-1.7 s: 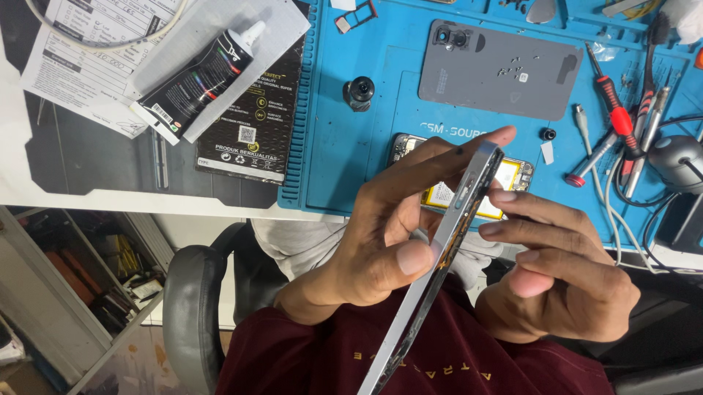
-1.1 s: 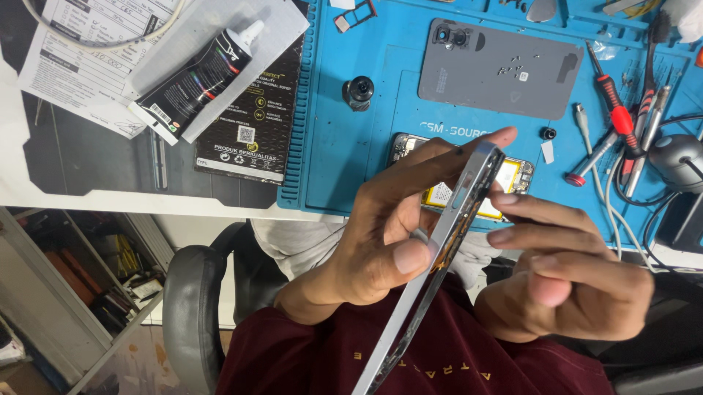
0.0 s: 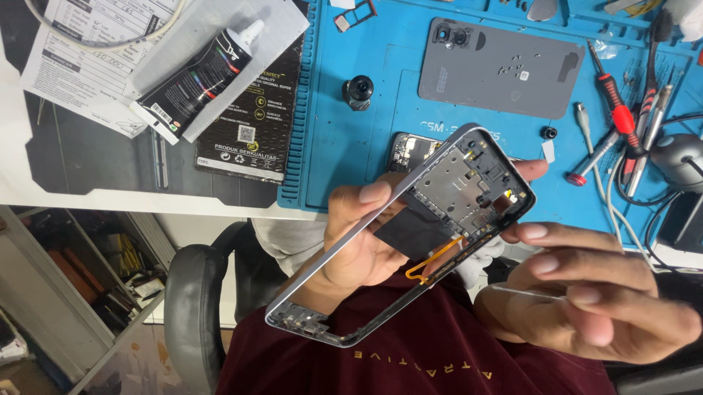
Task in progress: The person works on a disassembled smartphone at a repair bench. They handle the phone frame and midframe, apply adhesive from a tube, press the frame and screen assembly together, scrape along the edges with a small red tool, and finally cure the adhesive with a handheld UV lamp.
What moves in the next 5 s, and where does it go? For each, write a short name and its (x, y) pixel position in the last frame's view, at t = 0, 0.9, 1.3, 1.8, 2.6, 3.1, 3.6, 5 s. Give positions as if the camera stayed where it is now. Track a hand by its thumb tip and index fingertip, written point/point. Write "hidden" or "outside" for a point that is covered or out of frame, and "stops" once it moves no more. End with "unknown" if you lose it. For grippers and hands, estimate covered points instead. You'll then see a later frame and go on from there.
silver phone midframe: (409, 236) (421, 264) (422, 264) (423, 262) (409, 229) (396, 216) (345, 183) (410, 264)
small red-handled needle tool: (555, 297) hidden hidden hidden (609, 259) hidden hidden (577, 273)
left hand: (376, 184)/(446, 201) (411, 242)/(489, 180) (413, 241)/(489, 178) (410, 238)/(490, 176) (381, 186)/(498, 157) (361, 192)/(445, 125) (304, 152)/(363, 71) (363, 260)/(451, 123)
right hand: (511, 318)/(594, 288) (509, 291)/(540, 261) (507, 285)/(536, 256) (515, 279)/(542, 252) (645, 282)/(635, 253) (584, 239)/(563, 223) outside (582, 288)/(546, 262)

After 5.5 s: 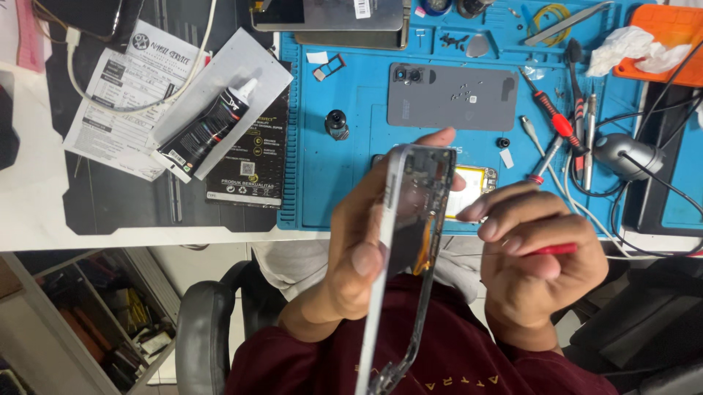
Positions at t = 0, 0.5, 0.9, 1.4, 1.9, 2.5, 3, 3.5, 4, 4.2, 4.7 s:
silver phone midframe: (406, 263) (421, 267) (418, 266) (415, 263) (415, 262) (412, 263) (410, 261) (408, 261) (401, 255) (391, 252) (388, 244)
small red-handled needle tool: (549, 250) (549, 255) (539, 263) (534, 263) (532, 265) (530, 264) (531, 263) (530, 265) (540, 263) (560, 259) (573, 270)
left hand: (360, 259)/(427, 149) (384, 274)/(442, 161) (383, 264)/(442, 154) (379, 261)/(438, 152) (381, 257)/(441, 153) (380, 254)/(442, 158) (376, 255)/(443, 158) (374, 256)/(443, 158) (360, 234)/(437, 175) (347, 220)/(447, 179) (345, 203)/(449, 163)
right hand: (547, 274)/(517, 238) (535, 281)/(514, 244) (521, 283)/(504, 248) (514, 279)/(499, 245) (514, 279)/(497, 246) (509, 278)/(497, 245) (506, 277)/(495, 246) (505, 280)/(493, 246) (534, 285)/(506, 253) (580, 279)/(534, 249) (601, 292)/(551, 262)

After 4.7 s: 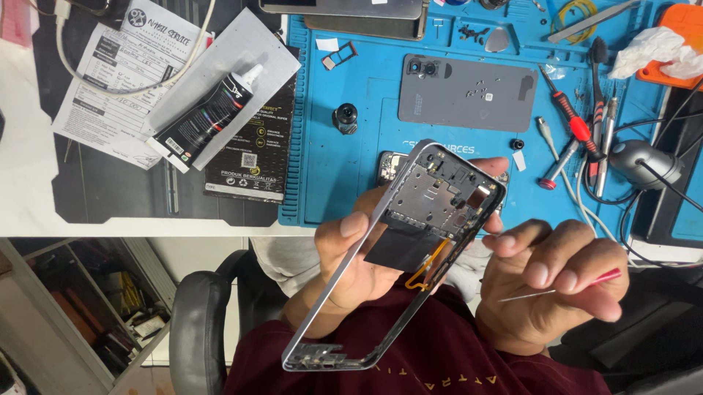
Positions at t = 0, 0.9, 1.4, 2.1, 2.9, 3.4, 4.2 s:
silver phone midframe: (398, 255) (484, 201) (530, 224) (599, 282) (608, 273) (608, 265) (604, 255)
small red-handled needle tool: (582, 283) (599, 170) (606, 124) stops
gray handheld UV lamp: (646, 163) outside outside outside outside (696, 265) (684, 266)
left hand: (355, 210)/(466, 170) (487, 171)/(504, 103) (534, 193)/(554, 150) (601, 277)/(576, 183) (609, 327)/(550, 187) (599, 308)/(572, 178) (599, 286)/(568, 164)
right hand: (615, 311)/(563, 276) (614, 146)/(653, 142) (678, 244)/outside (684, 302)/outside (677, 304)/outside (652, 302)/outside (639, 304)/outside

